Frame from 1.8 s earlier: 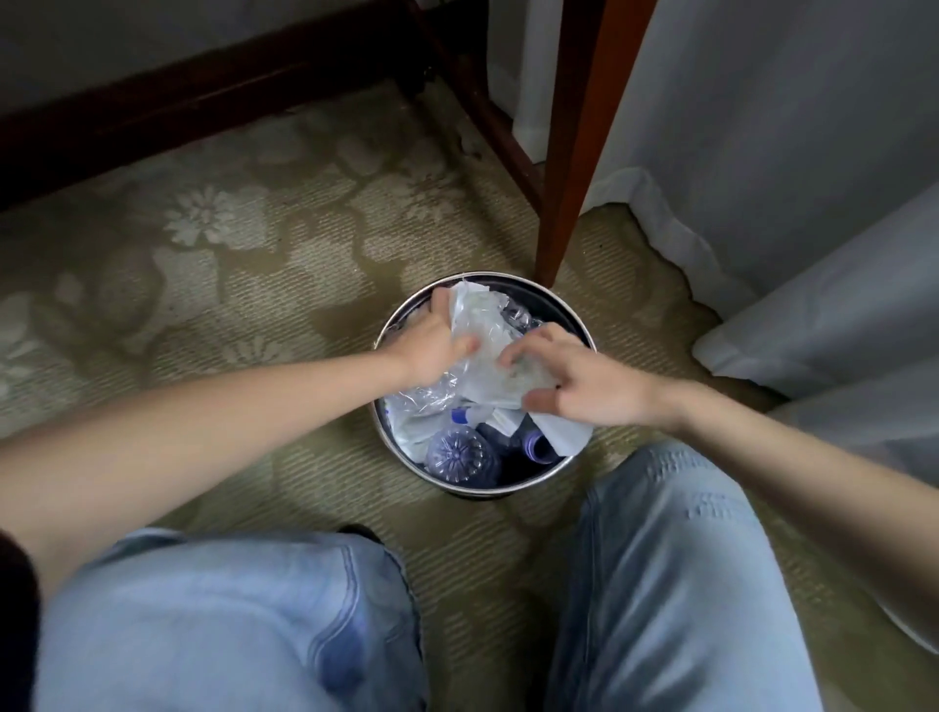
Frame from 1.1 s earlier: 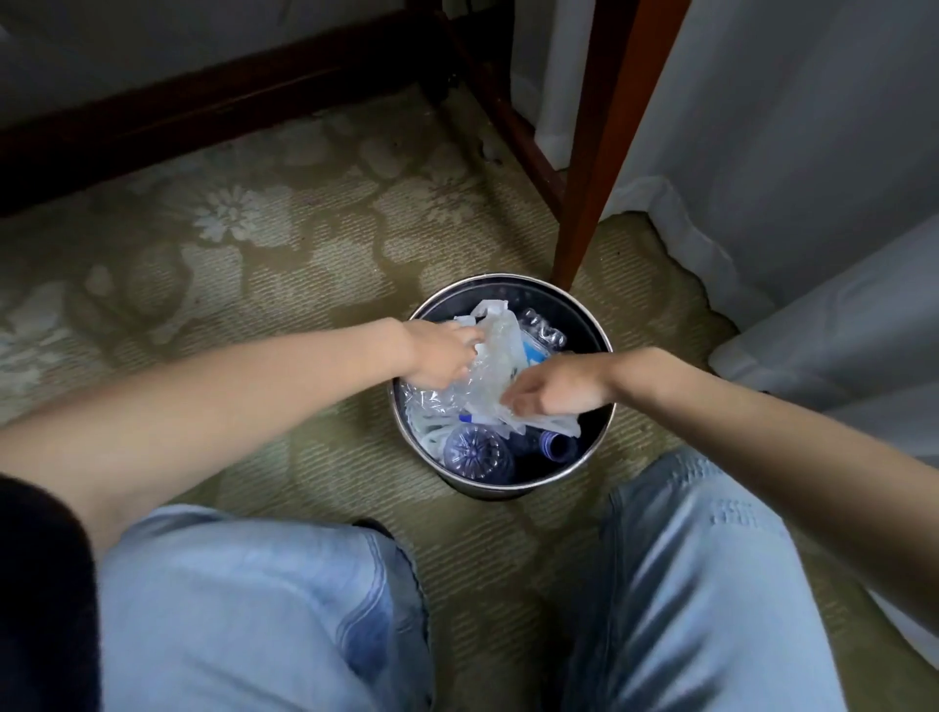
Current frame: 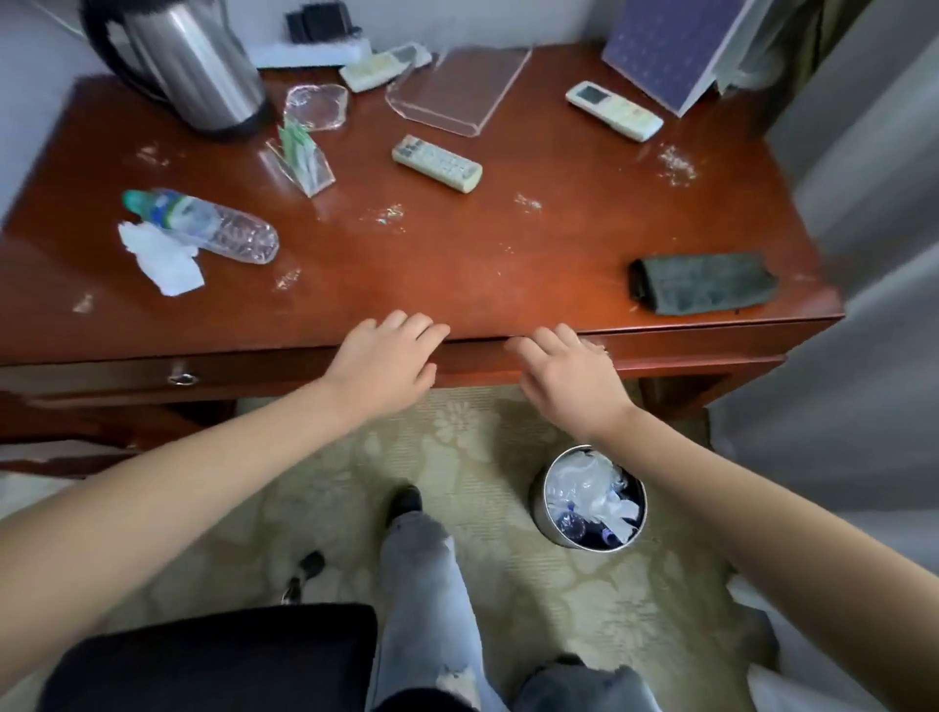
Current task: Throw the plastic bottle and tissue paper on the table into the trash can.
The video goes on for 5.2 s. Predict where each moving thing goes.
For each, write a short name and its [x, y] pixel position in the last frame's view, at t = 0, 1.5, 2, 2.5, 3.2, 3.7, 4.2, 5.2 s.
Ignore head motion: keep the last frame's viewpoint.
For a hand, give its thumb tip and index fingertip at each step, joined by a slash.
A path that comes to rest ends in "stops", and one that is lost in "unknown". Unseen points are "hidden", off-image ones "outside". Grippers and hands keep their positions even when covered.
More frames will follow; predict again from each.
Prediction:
plastic water bottle with green cap: [205, 225] [175, 92] [353, 110] [581, 264] [705, 457] [653, 479] [631, 474] [600, 499]
white tissue paper: [164, 258] [179, 153] [316, 135] [506, 264] [633, 460] [599, 499] [580, 507] [567, 517]
left hand: [429, 363]/[440, 325] [238, 204]/[253, 196] [362, 188]/[381, 181] [501, 291]/[522, 291] [608, 459]/[622, 447] [593, 488]/[594, 482] [572, 498]/[577, 493] [571, 502]/[574, 499]
right hand: [527, 372]/[516, 355] [271, 198]/[296, 138] [404, 216]/[448, 157] [572, 343]/[636, 289] [684, 493]/[723, 442] [637, 484]/[660, 452] [620, 484]/[627, 455] [595, 498]/[594, 458]

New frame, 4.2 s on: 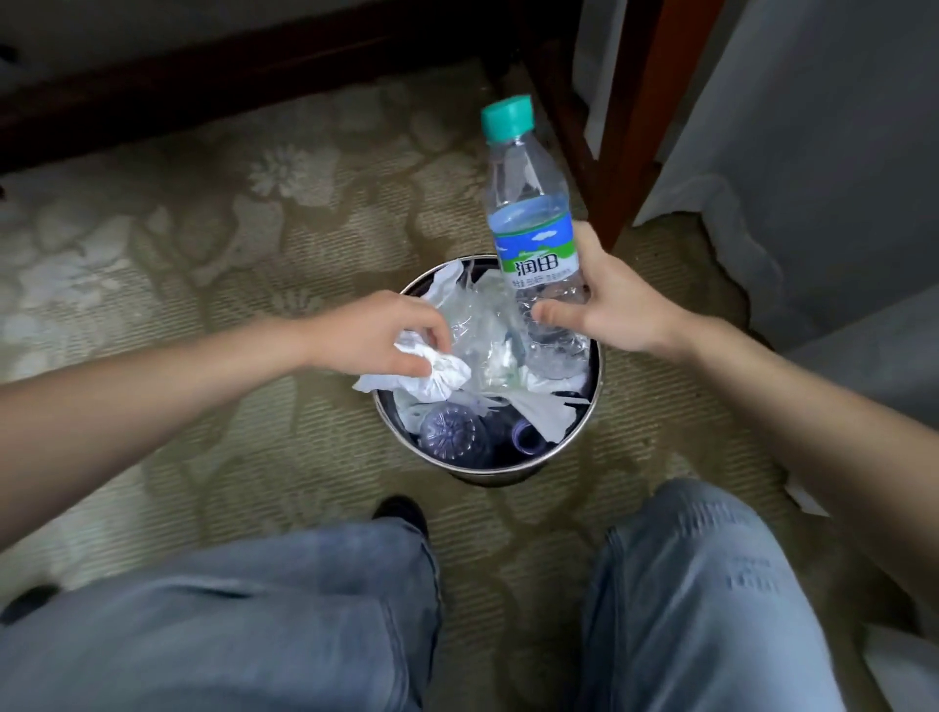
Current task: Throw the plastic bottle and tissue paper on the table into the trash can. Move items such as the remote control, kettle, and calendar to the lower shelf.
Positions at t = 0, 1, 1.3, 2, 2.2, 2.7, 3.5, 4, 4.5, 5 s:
plastic water bottle with green cap: [536, 247] [494, 353] [487, 355] [487, 353] [492, 356] [487, 343] stops
white tissue paper: [425, 373] [428, 413] [408, 419] [430, 396] [442, 392] [416, 400] stops
left hand: [433, 371]/[443, 356] [445, 386]/[453, 381] [423, 378]/[436, 360] [446, 388]/[447, 296] [451, 385]/[451, 313] [409, 333]/[436, 291] unknown
right hand: [534, 310]/[540, 241] [489, 362]/[481, 283] [466, 359]/[457, 276] [461, 349]/[471, 283] [478, 369]/[485, 319] [460, 316]/[455, 282] unknown

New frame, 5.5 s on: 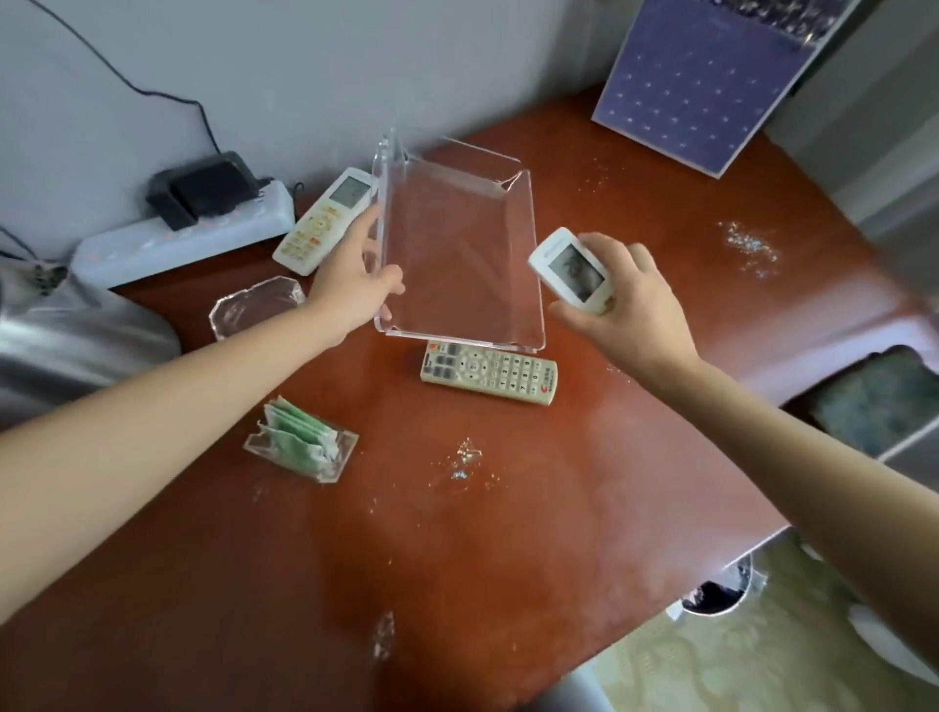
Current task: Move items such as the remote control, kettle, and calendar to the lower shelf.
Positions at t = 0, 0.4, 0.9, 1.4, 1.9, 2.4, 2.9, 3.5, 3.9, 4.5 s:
clear acrylic tray: [459, 250] [401, 329] [177, 569] outside outside outside outside outside outside outside
white air-conditioner remote with dark screen: [594, 294] [533, 375] [325, 541] outside outside outside outside [3, 711] outside outside
left hand: [394, 269]/[373, 201] [324, 391]/[280, 295] [49, 664]/outside outside outside outside outside outside outside outside
right hand: [555, 299]/[580, 234] [493, 404]/[504, 316] [277, 590]/[279, 478] outside outside outside outside outside/[7, 663] outside outside

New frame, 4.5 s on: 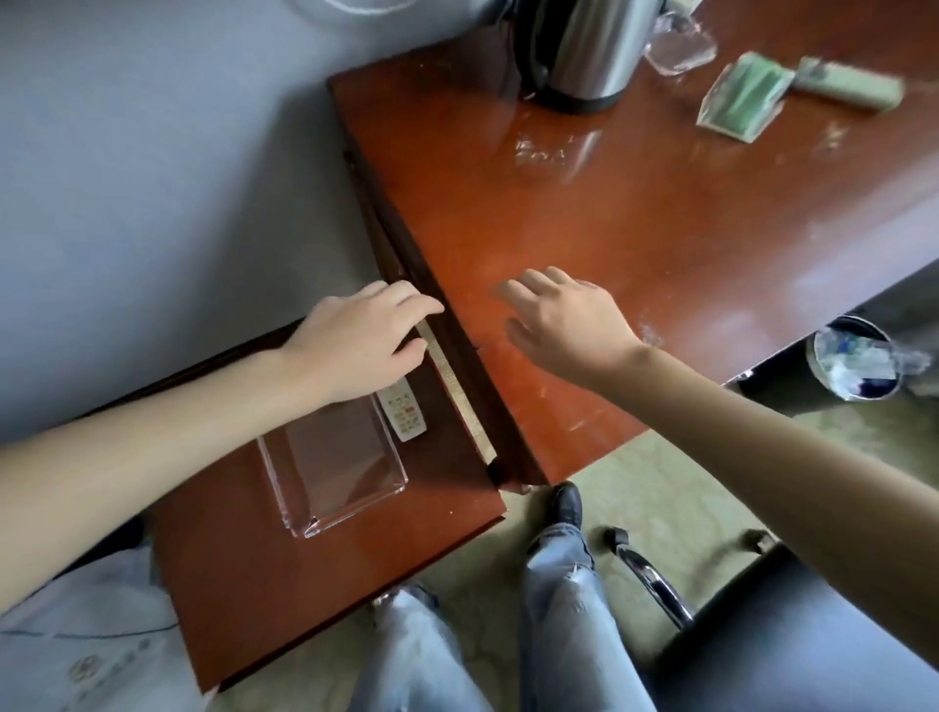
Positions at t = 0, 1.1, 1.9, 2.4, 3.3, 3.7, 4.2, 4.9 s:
steel electric kettle: [587, 44] [587, 44] [594, 8] [565, 95] [416, 225] [306, 345] [307, 402] [309, 418]
clear holder with green tea packets: [745, 97] [745, 97] [694, 87] [659, 165] [506, 318] [418, 433] [444, 468] [438, 457]
left hand: [425, 325]/[445, 289] outside outside [538, 64]/[535, 15] [347, 215]/[326, 169] [235, 349]/[220, 315] [245, 414]/[231, 391] [277, 433]/[288, 387]
right hand: [513, 318]/[501, 296] [731, 94]/[747, 30] [681, 94]/[675, 51] [631, 172]/[655, 120] [467, 327]/[500, 259] [384, 435]/[425, 380] [422, 457]/[462, 434] [422, 468]/[446, 423]

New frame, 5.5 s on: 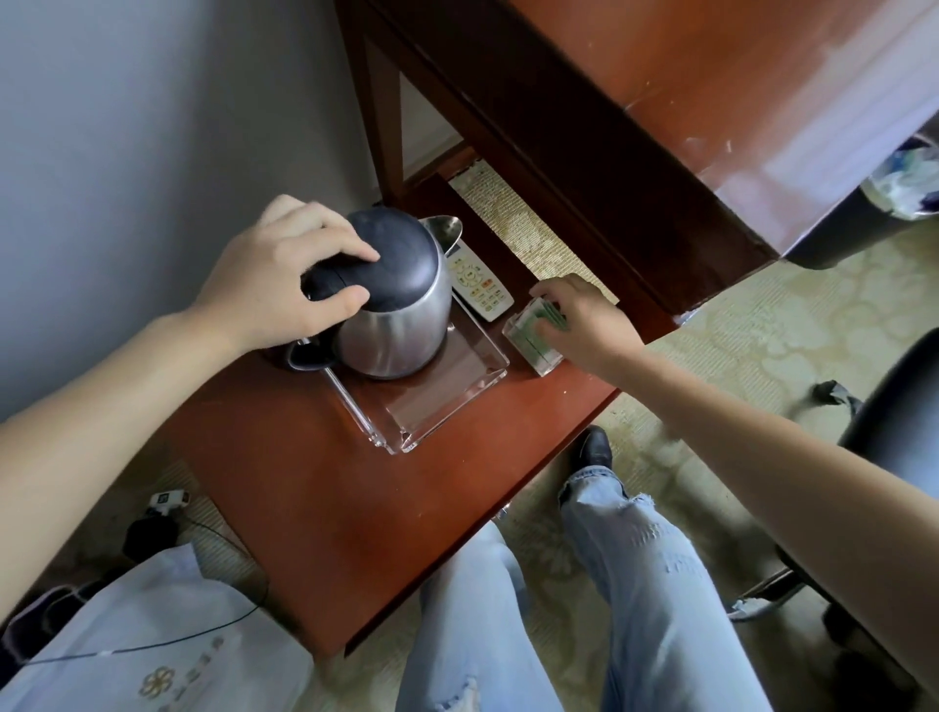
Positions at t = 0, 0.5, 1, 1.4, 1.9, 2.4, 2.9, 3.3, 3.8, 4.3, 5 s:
white air-conditioner remote with yellow buttons: outside outside outside outside outside outside outside outside outside outside [694, 162]
left hand: [365, 284]/[371, 256] [451, 202]/[482, 199] outside outside outside outside outside outside outside outside [624, 257]/[612, 152]
right hand: [539, 314]/[534, 284] [615, 248]/[593, 230] outside outside outside outside outside outside outside outside [811, 217]/[823, 181]

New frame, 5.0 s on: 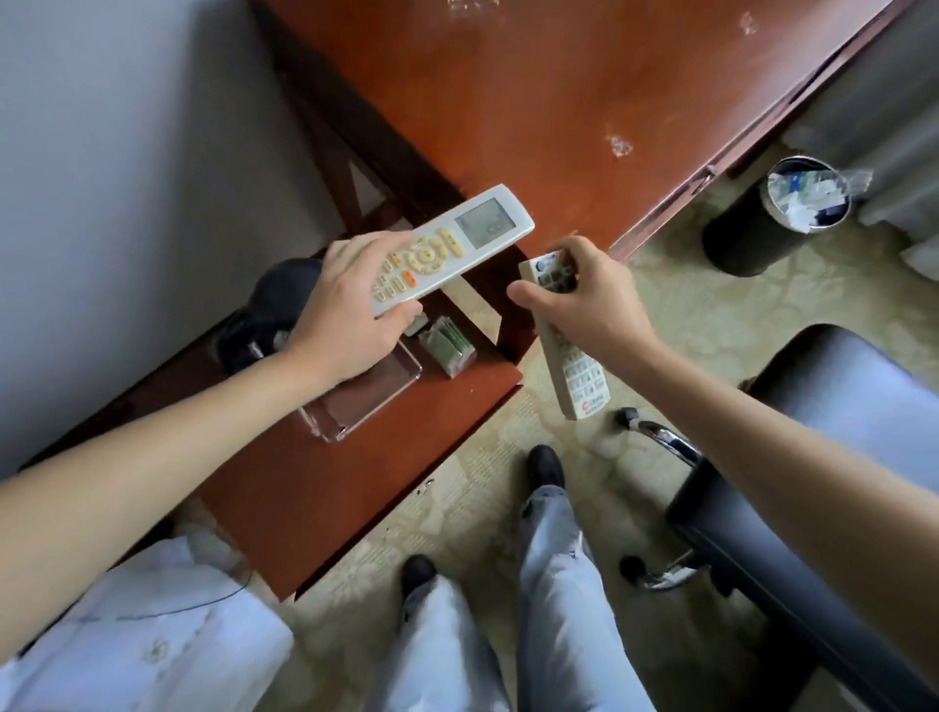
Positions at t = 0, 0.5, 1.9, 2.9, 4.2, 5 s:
white air-conditioner remote with yellow buttons: [440, 250] [395, 428] [389, 442] [508, 351] hidden hidden
grey TV remote: [565, 335] [494, 437] [464, 401] [567, 324] hidden hidden
left hand: [413, 304]/[406, 240] [376, 458]/[377, 415] [394, 458]/[406, 436] [647, 148]/[666, 104] outside outside
right hand: [508, 280]/[538, 253] [489, 385]/[510, 392] [482, 394]/[498, 380] [735, 179]/[723, 145] outside outside

